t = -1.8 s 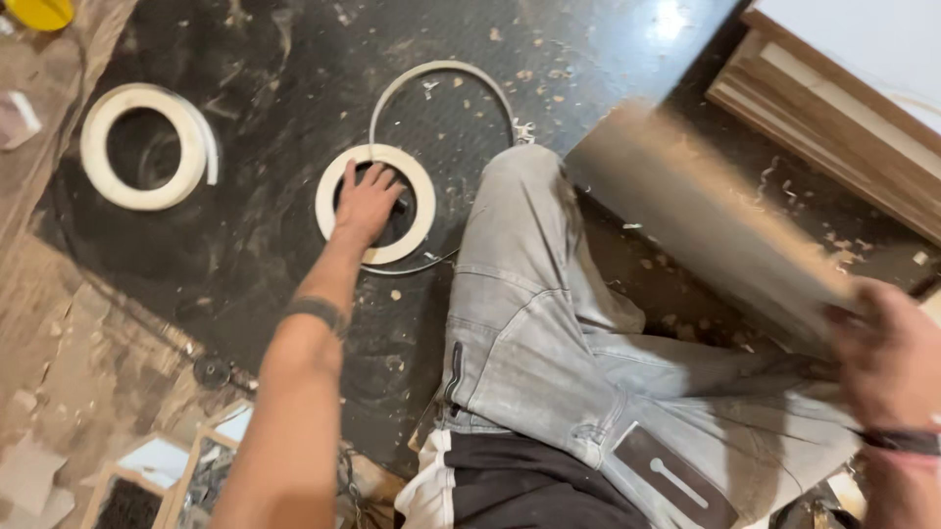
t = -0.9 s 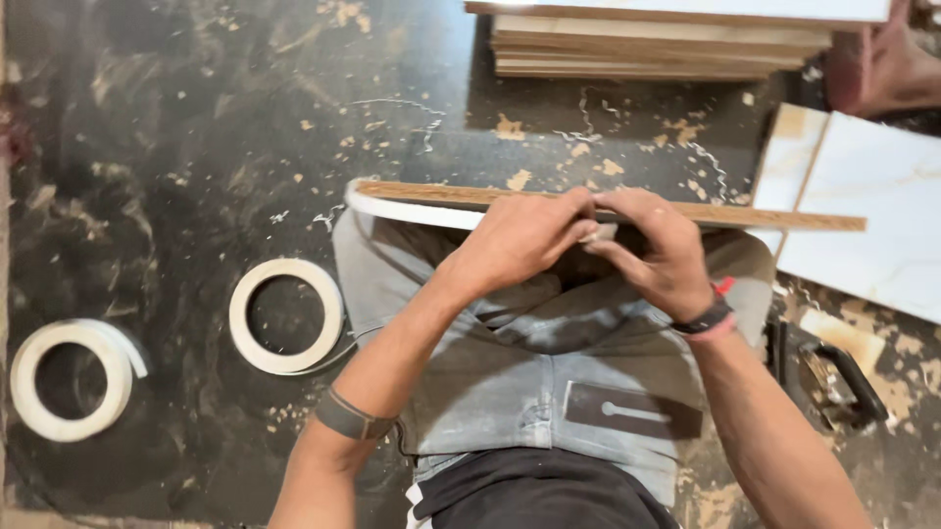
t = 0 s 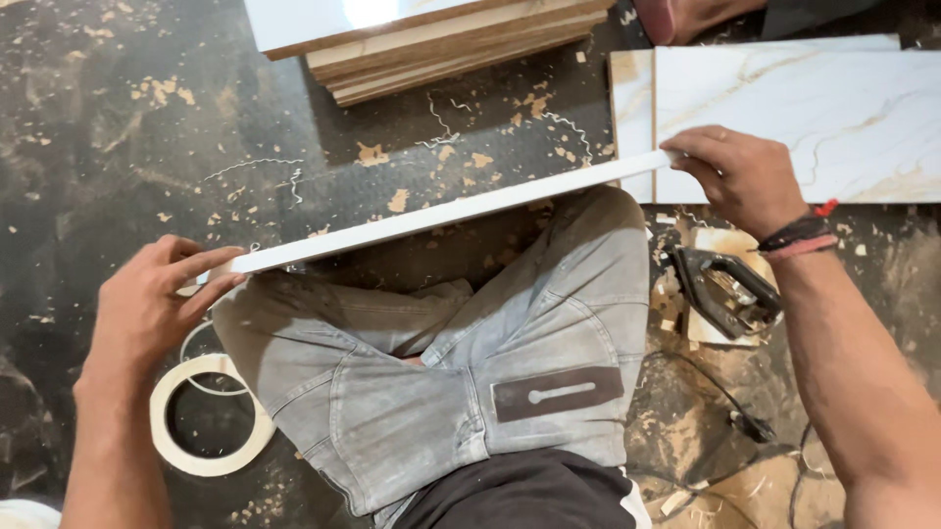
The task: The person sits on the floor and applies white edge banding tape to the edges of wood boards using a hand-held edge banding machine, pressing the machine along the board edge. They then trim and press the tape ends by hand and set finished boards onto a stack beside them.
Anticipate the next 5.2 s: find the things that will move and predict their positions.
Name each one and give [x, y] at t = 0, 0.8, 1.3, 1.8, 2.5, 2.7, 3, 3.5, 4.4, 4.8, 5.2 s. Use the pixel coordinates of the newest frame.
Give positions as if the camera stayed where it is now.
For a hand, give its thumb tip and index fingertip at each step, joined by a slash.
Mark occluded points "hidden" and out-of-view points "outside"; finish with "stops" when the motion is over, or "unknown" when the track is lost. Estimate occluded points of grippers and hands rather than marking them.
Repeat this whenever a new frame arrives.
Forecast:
white marble-patterned board: [448, 219] [435, 226] [429, 223] [435, 220] [430, 219] [428, 217] [422, 215] [429, 215] [415, 215] [397, 222] [390, 233]
white edge banding strip: [448, 213] [435, 221] [430, 219] [436, 214] [387, 222] [384, 220] [421, 212] [423, 210] [417, 209] [354, 221] [401, 215]
old black-handled electric iron: [720, 294] [720, 294] [717, 291] [733, 150] [563, 168] [623, 152] [721, 128] [451, 193] [651, 141] [360, 210] [199, 258]
left hand: [238, 276]/[235, 248] [614, 188]/[620, 177] [619, 184]/[622, 174] [623, 179]/[624, 168] [482, 210]/[480, 204] [481, 208]/[477, 202] [486, 208]/[479, 203] [397, 228]/[388, 222] [370, 234]/[364, 224] [308, 242]/[295, 239] [218, 257]/[202, 249]
right hand: [675, 162]/[670, 147] [719, 206]/[728, 184] [734, 260]/[735, 259] [770, 86]/[772, 99] [574, 118]/[603, 112] [643, 95]/[669, 86] [746, 59]/[779, 76] [445, 140]/[478, 129] [675, 85]/[711, 84] [376, 154]/[397, 134] [209, 189]/[223, 160]

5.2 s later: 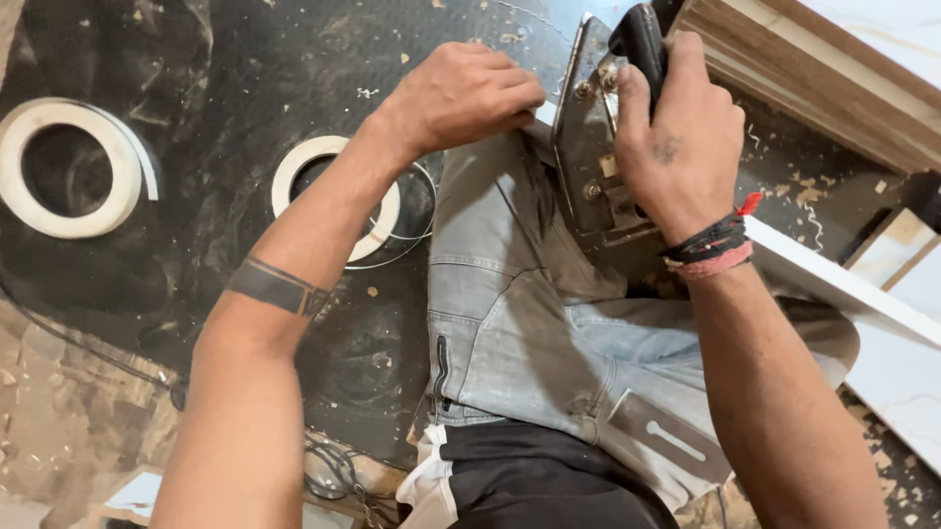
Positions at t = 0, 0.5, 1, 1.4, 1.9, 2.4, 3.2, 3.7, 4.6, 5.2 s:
white marble-patterned board: [750, 242] [733, 226] [735, 226] [731, 230] [731, 230] [716, 228] [750, 250] [746, 256] [691, 236] [685, 223]
white edge banding strip: [757, 232] [738, 220] [740, 219] [736, 221] [736, 221] [717, 215] [742, 246] [740, 249] [688, 231] [674, 229]
old black-handled electric iron: [610, 132] [574, 112] [565, 111] [559, 112] [570, 119] [797, 255] [679, 217] outside [824, 463] [824, 463]
left hand: [528, 116]/[527, 99] [509, 80]/[496, 74] [523, 83]/[514, 85] [504, 75]/[496, 66] [454, 95]/[468, 59] [529, 124]/[535, 98] [494, 131]/[505, 102] [487, 132]/[500, 98] [611, 192]/[632, 171] [550, 183]/[566, 158]
right hand: [630, 69]/[661, 55] [606, 44]/[632, 34] [603, 42]/[631, 36] [599, 41]/[626, 30] [596, 59]/[628, 38] [845, 227]/[873, 228] [706, 192]/[743, 178] outside [918, 279]/[884, 281] [660, 256]/[686, 185]

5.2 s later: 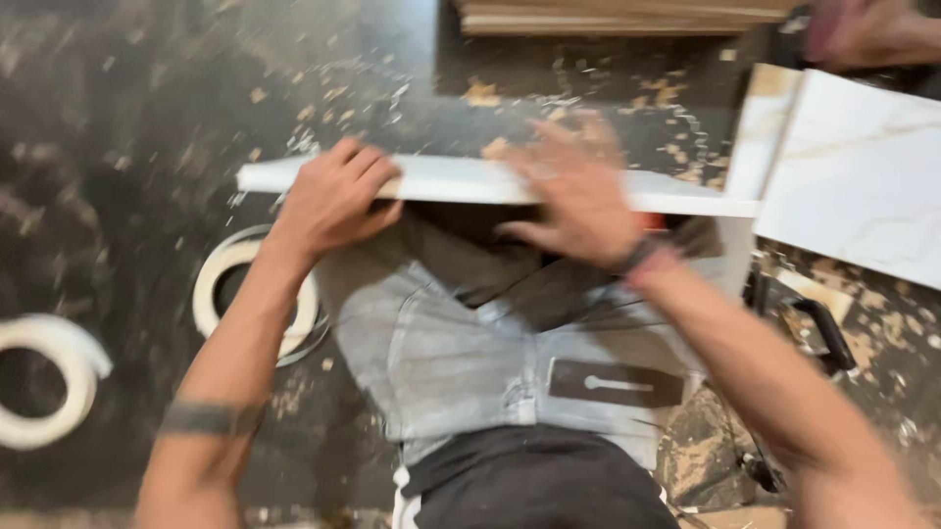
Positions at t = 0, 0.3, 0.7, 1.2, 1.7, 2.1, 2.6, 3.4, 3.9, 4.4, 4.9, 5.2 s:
white marble-patterned board: [507, 182] [557, 167] [597, 168] [598, 163] [582, 162] [573, 163] [577, 162] [592, 162] [570, 167] [592, 177] stops
white edge banding strip: [507, 191] [557, 161] [595, 158] [595, 152] [580, 152] [571, 154] [578, 161] [591, 157] [570, 167] [590, 175] stops
left hand: [396, 199]/[394, 172] [460, 172]/[460, 138] [636, 170]/[667, 97] [383, 141]/[351, 56] [528, 107]/[500, 62] [453, 85]/[430, 39] [362, 70]/[367, 58] [645, 144]/[639, 56] [438, 129]/[433, 73] [420, 134]/[418, 115] stops
right hand: [523, 217]/[500, 147] [673, 187]/[677, 136] [685, 189]/[709, 134] [686, 187]/[707, 140] [667, 184]/[703, 137] [693, 169]/[706, 148] [408, 126]/[416, 97] [757, 123]/[738, 130] [464, 165]/[470, 99] [801, 130]/[798, 97] [849, 180]/[836, 190] [833, 177]/[851, 194]

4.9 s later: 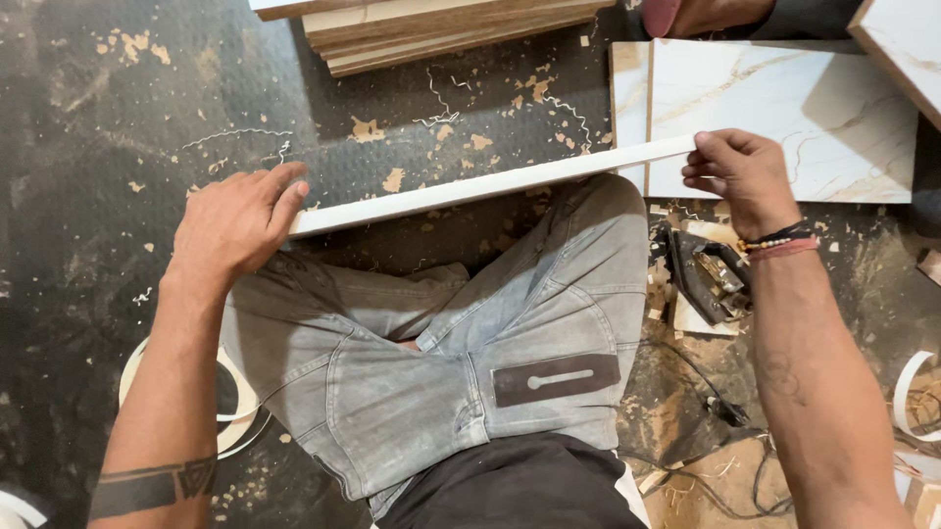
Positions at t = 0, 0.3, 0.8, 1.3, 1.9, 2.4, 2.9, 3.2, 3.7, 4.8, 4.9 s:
white marble-patterned board: [478, 190] [482, 187] [468, 191] [457, 191] [467, 184] [461, 190] [463, 190] [456, 192] [463, 187] [436, 209] [435, 209]
white edge banding strip: [478, 187] [482, 184] [468, 189] [471, 186] [466, 179] [459, 184] [462, 185] [455, 188] [462, 186] [436, 206] [435, 207]
flat slotted metal blade: [556, 379] [556, 379] [556, 379] [556, 379] [556, 379] [556, 378] [548, 351] [521, 327] [250, 151] [550, 82] [560, 72]
left hand: [299, 187]/[297, 169] [300, 185]/[299, 172] [302, 185]/[297, 183] [287, 187]/[282, 176] [375, 242]/[355, 214] [512, 404]/[497, 366] [531, 336]/[534, 321] [538, 306]/[541, 289] [372, 185]/[399, 171] [642, 140]/[638, 137] [647, 137]/[647, 133]
right hand: [704, 135]/[698, 145] [690, 135]/[709, 146] [644, 92]/[657, 99] [344, 183]/[358, 144] [655, 105]/[661, 110] [676, 123]/[667, 128] [678, 120]/[664, 133] [677, 119]/[658, 134] [675, 121]/[653, 141] [687, 132]/[646, 128] [693, 131]/[651, 115]

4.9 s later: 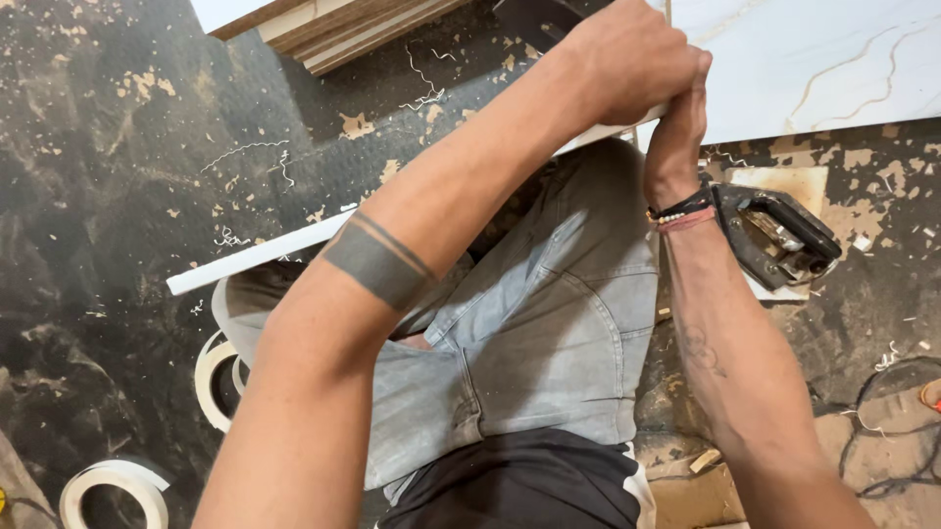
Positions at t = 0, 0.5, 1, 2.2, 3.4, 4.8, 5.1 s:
white marble-patterned board: [423, 200] [442, 180] [449, 177] [386, 204] [364, 196] [465, 215] [498, 219]
white edge banding strip: [423, 197] [442, 178] [448, 174] [381, 198] [233, 243] hidden hidden
flat slotted metal blade: [537, 21] [432, 87] [321, 157] hidden [140, 286] [616, 300] [650, 305]
left hand: [655, 79]/[655, 74] [560, 67]/[561, 40] [390, 143]/[387, 104] [237, 266]/[192, 253] [249, 256]/[200, 248] [296, 252]/[265, 237] [315, 215]/[282, 200]
right hand: [713, 63]/[662, 48] [699, 68]/[668, 71] [709, 33]/[714, 41] [450, 148]/[424, 147] [209, 240]/[192, 243] [640, 297]/[631, 280] [659, 305]/[655, 279]

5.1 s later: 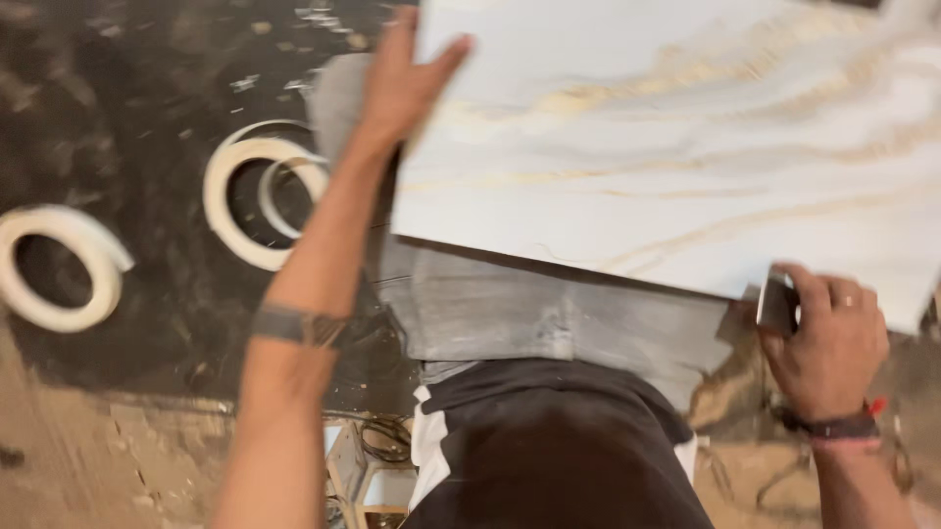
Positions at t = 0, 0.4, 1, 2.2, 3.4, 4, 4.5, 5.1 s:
white marble-patterned board: [676, 147] [687, 173] [667, 159] [642, 152] [669, 156] [931, 117] outside outside
flat slotted metal blade: [776, 303] [854, 348] [833, 326] hidden [934, 309] hidden hidden hidden
left hand: [473, 39]/[430, 2] [454, 72]/[420, 30] [456, 79]/[431, 25] [479, 69]/[469, 39] [448, 87]/[423, 41] [762, 98]/outside [793, 155]/[820, 99] [521, 204]/[524, 186]
right hand: [764, 306]/[787, 281] [810, 327]/[831, 320] [816, 321]/[826, 314] [467, 252]/[499, 227] [936, 327]/[934, 320] [841, 241]/[838, 222] [876, 195]/[845, 191] outside

